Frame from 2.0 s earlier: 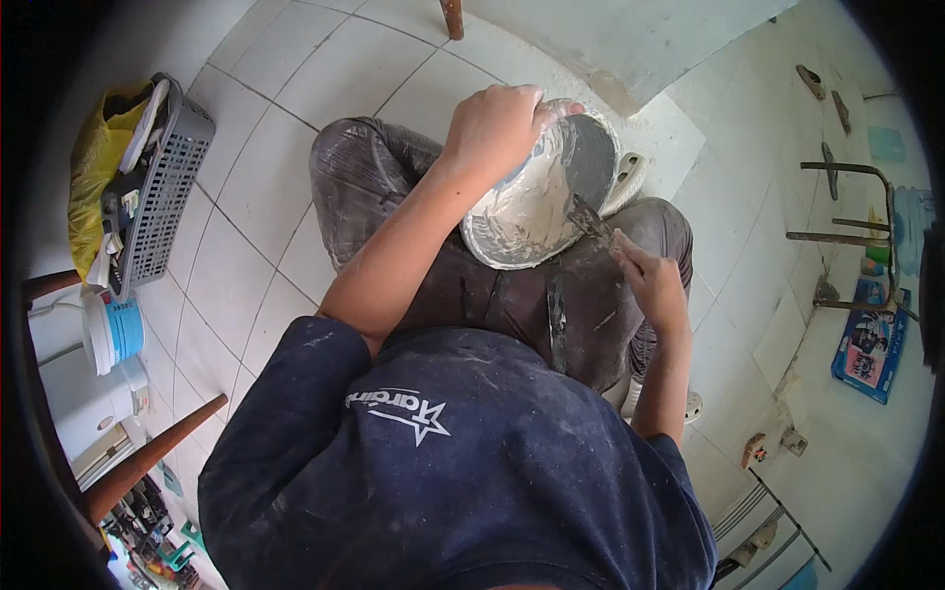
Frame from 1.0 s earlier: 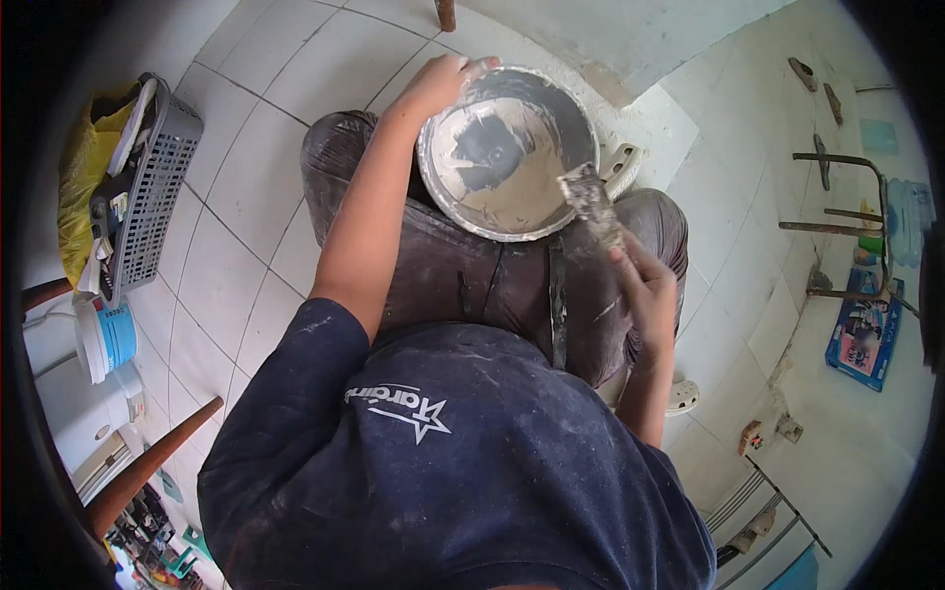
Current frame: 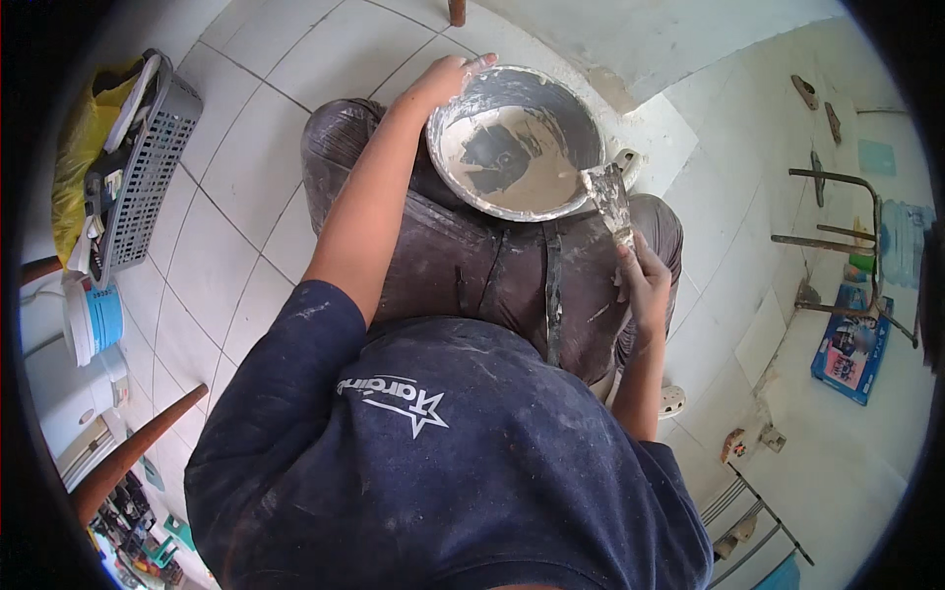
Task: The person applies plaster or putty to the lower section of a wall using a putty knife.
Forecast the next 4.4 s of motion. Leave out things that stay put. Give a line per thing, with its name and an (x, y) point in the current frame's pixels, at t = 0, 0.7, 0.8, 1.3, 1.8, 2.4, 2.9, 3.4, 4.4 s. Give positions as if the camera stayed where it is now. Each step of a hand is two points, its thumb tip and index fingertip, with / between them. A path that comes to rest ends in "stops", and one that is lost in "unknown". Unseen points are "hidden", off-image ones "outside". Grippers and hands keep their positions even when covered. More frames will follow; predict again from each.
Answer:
gray plaster bucket: (515, 143) (522, 155) (522, 153) (526, 153) (526, 156) (555, 183) (552, 168) stops
putty knife: (616, 215) (591, 214) (589, 229) (596, 245) (618, 217) (622, 183) (585, 191) (546, 225) (571, 213)
left hand: (496, 57)/(471, 87) (507, 66)/(474, 90) (504, 66)/(470, 92) (492, 72)/(463, 100) (508, 70)/(474, 101) (592, 114)/(569, 108) (601, 92)/(549, 92) (589, 79)/(536, 89) (586, 85)/(540, 90)
right hand: (623, 249)/(628, 230) (612, 254)/(619, 232) (608, 264)/(613, 242) (600, 278)/(608, 262) (614, 258)/(625, 243) (626, 210)/(628, 180) (604, 218)/(599, 190) (555, 254)/(561, 234) (570, 217)/(577, 197)

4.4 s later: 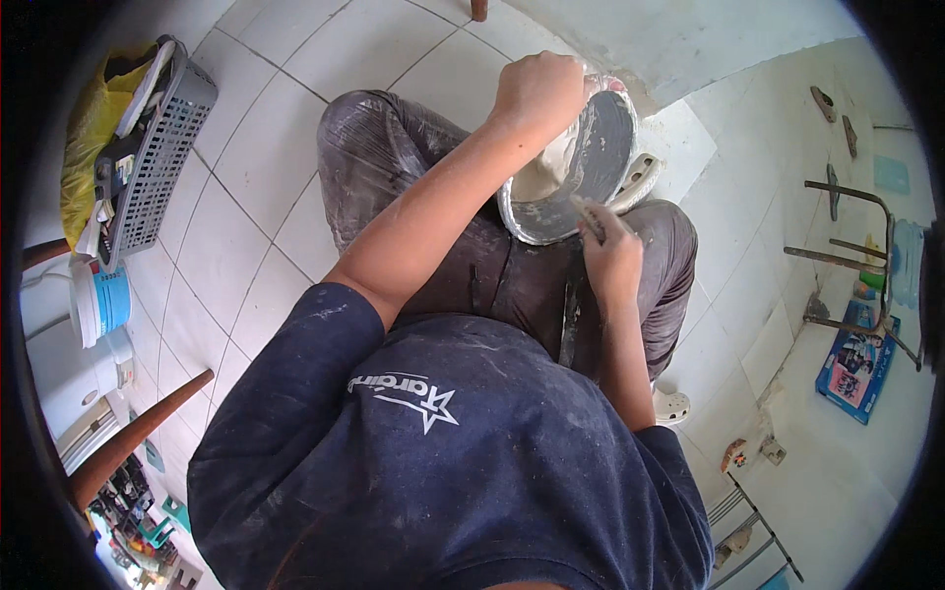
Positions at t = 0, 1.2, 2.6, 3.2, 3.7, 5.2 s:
gray plaster bucket: (571, 165) (539, 155) (498, 126) (480, 122) (539, 140) (516, 140)
putty knife: (588, 217) (615, 199) (620, 241) (614, 236) (627, 204) (580, 198)
left hand: (610, 89)/(562, 91) (518, 67)/(490, 83) (496, 57)/(457, 72) (471, 52)/(432, 64) (511, 60)/(488, 82) (481, 64)/(469, 90)
right hand: (587, 221)/(595, 201) (654, 229)/(625, 225) (615, 281)/(625, 261) (611, 277)/(622, 259) (637, 248)/(643, 229) (608, 232)/(596, 240)

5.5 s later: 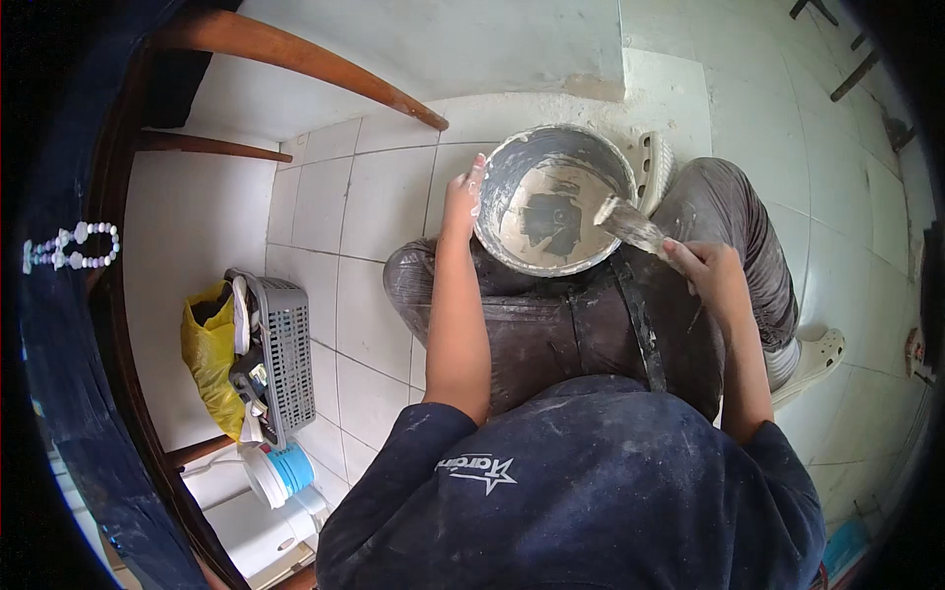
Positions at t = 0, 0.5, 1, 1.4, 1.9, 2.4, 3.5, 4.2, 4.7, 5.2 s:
gray plaster bucket: (554, 201) (553, 200) (558, 212) (546, 208) (545, 203) (547, 203) (543, 205) (550, 205) (508, 172) (502, 170)
putty knife: (642, 233) (715, 185) (616, 111) (605, 139) (604, 136) (608, 137) (605, 135) (603, 137) (659, 132) (630, 68)
left hand: (480, 156)/(487, 185) (461, 159)/(475, 190) (480, 194)/(485, 195) (474, 190)/(498, 211) (490, 193)/(503, 210) (492, 196)/(504, 212) (489, 198)/(503, 214) (488, 219)/(495, 231) (458, 150)/(463, 156) (451, 150)/(458, 156)
right hand: (671, 244)/(684, 267) (749, 213)/(733, 234) (631, 141)/(639, 137) (623, 161)/(627, 158) (623, 148)/(629, 162) (634, 135)/(634, 160) (636, 134)/(634, 159) (631, 145)/(628, 161) (679, 155)/(674, 164) (666, 94)/(660, 65)

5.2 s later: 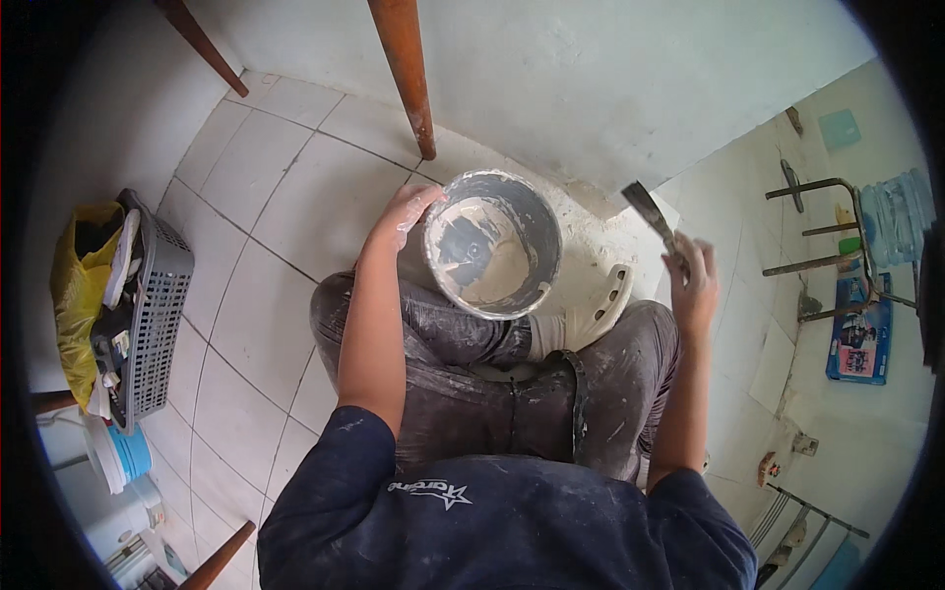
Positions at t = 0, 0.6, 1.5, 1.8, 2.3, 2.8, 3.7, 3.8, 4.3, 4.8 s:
putty knife: (656, 221) (658, 210) (604, 234) (601, 234) (599, 232) (597, 233) (601, 234) (596, 236) (599, 239) (583, 237)
left hand: (446, 195)/(444, 201) (441, 188)/(447, 196) (432, 166)/(429, 172) (440, 176)/(433, 176) (443, 177)/(439, 180) (438, 174)/(429, 180) (444, 173)/(437, 182) (438, 174)/(430, 183) (443, 182)/(434, 190) (404, 180)/(404, 189)
right hand: (670, 257)/(682, 235) (661, 241)/(670, 227) (617, 246)/(623, 240) (613, 250)/(621, 247) (613, 248)/(620, 249) (611, 247)/(616, 250) (613, 245)/(619, 244) (610, 246)/(614, 245) (616, 251)/(620, 252) (599, 253)/(605, 253)

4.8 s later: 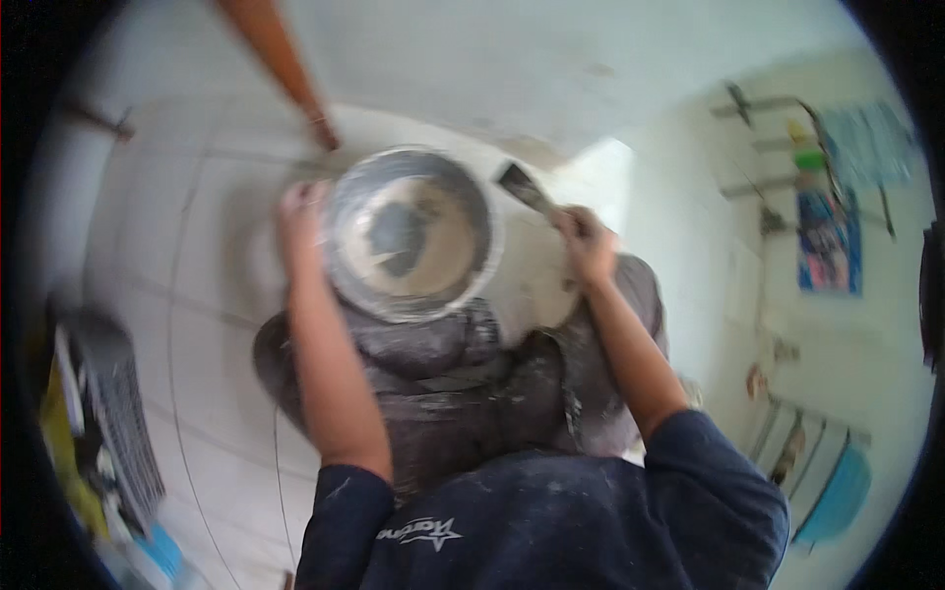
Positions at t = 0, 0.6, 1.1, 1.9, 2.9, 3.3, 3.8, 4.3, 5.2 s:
gray plaster bucket: (411, 233) (411, 233) (411, 233) (432, 239) (433, 241) (421, 234) stops
putty knife: (537, 199) (548, 198) (493, 247) (466, 245) (544, 255) (515, 273) (478, 356) (558, 162) (526, 114)
left hand: (316, 183)/(319, 192) (342, 173)/(335, 174) (348, 158)/(342, 173) (373, 150)/(378, 169) (370, 146)/(367, 176) (344, 149)/(351, 168) (350, 154)/(353, 177) stops
right hand: (560, 217)/(564, 213) (569, 217)/(578, 211) (535, 254)/(523, 236) (508, 262)/(484, 253) (606, 264)/(603, 244) (580, 318)/(565, 276) (526, 368)/(481, 351) (579, 182)/(580, 156) (540, 114)/(545, 96)

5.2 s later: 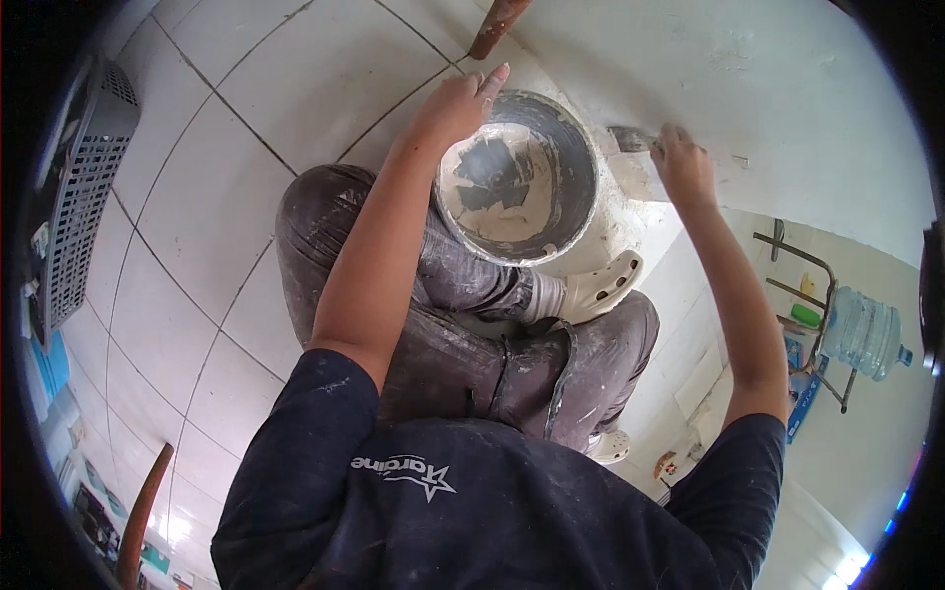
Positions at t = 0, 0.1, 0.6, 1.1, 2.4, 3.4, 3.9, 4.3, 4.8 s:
gray plaster bucket: (515, 177) (515, 177) (515, 177) (540, 202) (537, 200) (539, 203) (535, 201) (515, 180) (510, 175)
putty knife: (642, 142) (653, 142) (665, 210) (535, 229) (526, 247) (542, 274) (598, 293) (601, 279) (665, 223)
left hand: (505, 72)/(477, 93) (504, 72)/(477, 97) (505, 64)/(484, 92) (549, 76)/(546, 98) (539, 75)/(541, 95) (545, 76)/(543, 96) (543, 75)/(540, 96) (513, 72)/(496, 90) (495, 66)/(466, 95)
right hand: (653, 149)/(666, 139) (665, 148)/(679, 139) (684, 237)/(708, 229) (559, 270)/(552, 243) (563, 292)/(548, 265) (586, 316)/(565, 288) (643, 354)/(636, 312) (653, 325)/(640, 294) (678, 278)/(691, 254)

